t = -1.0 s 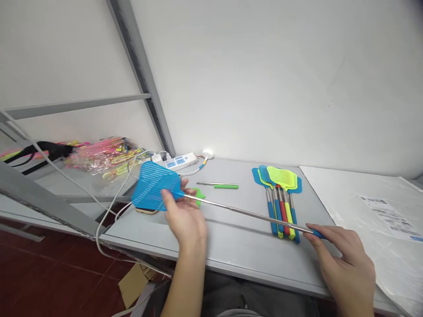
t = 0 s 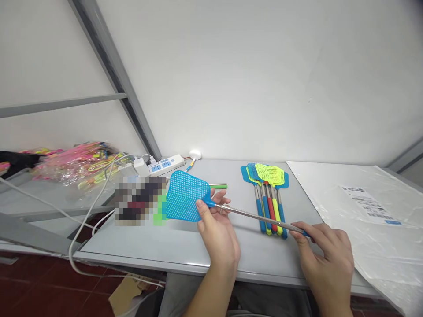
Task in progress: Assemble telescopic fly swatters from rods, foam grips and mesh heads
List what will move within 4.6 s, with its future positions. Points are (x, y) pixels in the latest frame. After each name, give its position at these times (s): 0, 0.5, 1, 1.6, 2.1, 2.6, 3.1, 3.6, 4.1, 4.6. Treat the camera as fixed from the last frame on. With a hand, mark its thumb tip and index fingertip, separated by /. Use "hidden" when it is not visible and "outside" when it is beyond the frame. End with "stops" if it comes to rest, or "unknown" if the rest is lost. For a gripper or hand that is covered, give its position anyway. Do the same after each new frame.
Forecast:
blue telescopic fly swatter: (235, 210) (207, 207) (229, 213) (240, 214) (253, 183) (268, 190) (269, 194) (274, 191) (267, 193) (266, 194)
left hand: (199, 200)/(211, 191) (168, 187)/(179, 181) (214, 195)/(231, 201) (240, 197)/(258, 212) (264, 183)/(260, 199) (270, 178)/(267, 188) (271, 180)/(267, 189) (272, 189)/(263, 198) (267, 219)/(266, 208) (263, 224)/(268, 206)
right hand: (295, 229)/(294, 225) (268, 245)/(268, 236) (255, 257)/(250, 243) (260, 243)/(248, 257) (265, 232)/(250, 234) (300, 246)/(297, 272) (307, 234)/(303, 259) (307, 233)/(304, 257) (279, 225)/(286, 211) (269, 225)/(274, 208)

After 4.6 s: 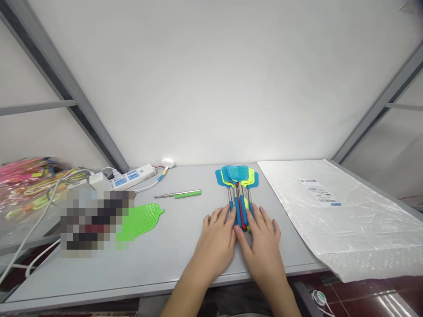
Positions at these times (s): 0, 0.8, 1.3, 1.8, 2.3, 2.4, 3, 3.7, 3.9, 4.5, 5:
green foam grip: (188, 195) (188, 195) (188, 195) (188, 195) (188, 195) (188, 195) (180, 201) (185, 233) (205, 242) (230, 239) (198, 239)
telescopic metal rod: (178, 194) (178, 194) (178, 194) (178, 194) (178, 194) (178, 194) (173, 200) (178, 208) (205, 218) (243, 213) (254, 211)
left hand: (234, 227)/(238, 208) (237, 228)/(244, 210) (239, 230)/(245, 213) (238, 230)/(244, 212) (216, 237)/(221, 222) (195, 242)/(201, 227) (166, 253)/(174, 242) (169, 251)/(182, 240) (195, 251)/(203, 226) (221, 249)/(225, 247) (186, 247)/(194, 239)

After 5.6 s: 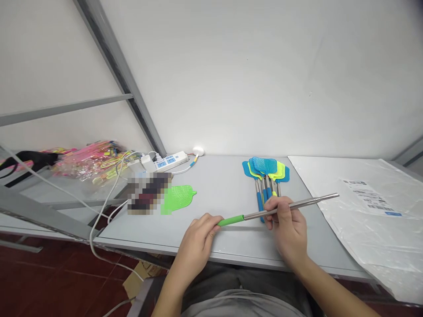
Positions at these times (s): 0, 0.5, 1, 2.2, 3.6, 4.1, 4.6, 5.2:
green foam grip: (227, 222) (230, 226) (222, 221) (227, 225) (137, 237) (165, 241) (198, 218) (210, 232)
telescopic metal rod: (290, 207) (291, 214) (266, 223) (262, 227) (139, 218) (171, 219) (205, 200) (233, 220)
green mesh swatter head: (178, 198) (178, 198) (178, 198) (178, 198) (175, 202) (211, 222) (282, 201) (275, 199)
left hand: (217, 227)/(225, 222) (220, 229)/(228, 226) (208, 220)/(213, 218) (203, 189)/(228, 208) (144, 230)/(155, 225) (170, 232)/(181, 228) (205, 212)/(211, 208) (223, 231)/(228, 222)
right hand: (280, 202)/(268, 210) (272, 212)/(261, 218) (263, 213)/(252, 217) (262, 211)/(249, 213) (168, 219)/(177, 195) (204, 236)/(215, 217) (270, 216)/(267, 228) (265, 214)/(262, 223)

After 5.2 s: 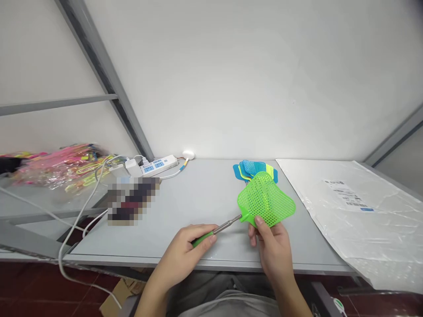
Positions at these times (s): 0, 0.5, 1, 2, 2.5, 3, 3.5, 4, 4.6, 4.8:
green foam grip: (202, 240) (202, 240) (203, 243) hidden hidden hidden (212, 290) hidden hidden hidden
telescopic metal rod: (225, 225) (226, 226) (228, 231) (243, 232) (258, 222) (247, 248) (246, 249) (243, 248) (256, 244) (253, 243)
green mesh swatter head: (266, 202) (271, 206) (277, 207) (289, 211) (306, 211) (282, 215) (279, 212) (286, 220) (336, 237) (357, 248)
left hand: (215, 237)/(219, 228) (216, 237)/(221, 228) (218, 242)/(224, 233) (234, 247)/(238, 239) (253, 232)/(245, 241) (243, 256)/(248, 274) (241, 250)/(250, 277) (238, 251)/(236, 280) (230, 249)/(220, 256) (225, 242)/(208, 246)

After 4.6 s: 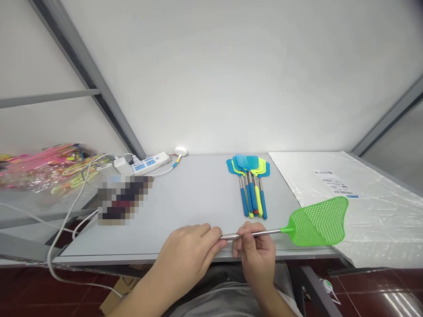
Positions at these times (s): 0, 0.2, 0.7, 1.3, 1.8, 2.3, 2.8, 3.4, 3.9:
green foam grip: hidden hidden hidden (147, 226) (162, 237) (134, 216) (136, 218) (165, 212) (136, 194)
telescopic metal rod: (246, 234) (243, 233) (252, 222) (250, 228) (269, 244) (275, 224) (279, 227) (280, 224) (264, 202)
green mesh swatter head: (319, 223) (337, 232) (364, 219) (362, 229) (384, 253) hidden hidden hidden hidden
left hand: (221, 241)/(212, 248) (216, 234)/(200, 239) (206, 224)/(188, 227) (212, 230)/(194, 234) (227, 242)/(210, 246) (192, 227)/(174, 226) (191, 223)/(179, 226) (158, 199)/(157, 213) (124, 176)/(112, 190)
right hand: (245, 231)/(239, 236) (267, 230)/(257, 231) (304, 216)/(292, 220) (281, 225)/(269, 232) (245, 238)/(236, 243) (346, 220)/(331, 233) (313, 222)/(302, 230) (354, 220)/(343, 230) (338, 196)/(332, 200)

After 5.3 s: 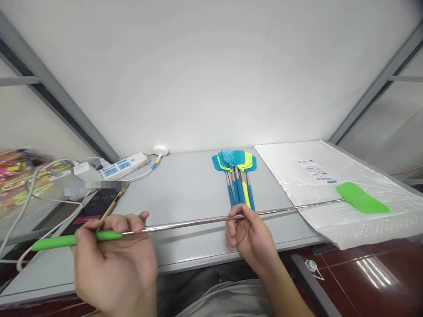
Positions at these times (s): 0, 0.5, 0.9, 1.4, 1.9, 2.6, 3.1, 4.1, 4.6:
green foam grip: (78, 240) (102, 257) (126, 248) (163, 237) (95, 253) (102, 256) (117, 255) (136, 240) (146, 239)
telescopic metal rod: (235, 217) (252, 220) (258, 225) (276, 228) (246, 218) (247, 219) (249, 221) (252, 228) (245, 230)
green mesh swatter head: (362, 199) (376, 194) (369, 206) (378, 217) (352, 201) (342, 204) (340, 205) (352, 225) (332, 229)
left hand: (90, 227)/(107, 228) (111, 251)/(131, 242) (139, 246)/(158, 238) (174, 235)/(188, 229) (107, 246)/(130, 235) (117, 250)/(136, 238) (135, 250)/(151, 238) (150, 237)/(162, 230) (157, 237)/(167, 232)
right hand: (245, 204)/(231, 215) (227, 219)/(230, 228) (227, 224)/(230, 230) (224, 233)/(223, 229) (238, 216)/(233, 215) (240, 217)/(239, 218) (241, 219)/(239, 220) (232, 228)/(230, 226) (227, 230)/(225, 227)

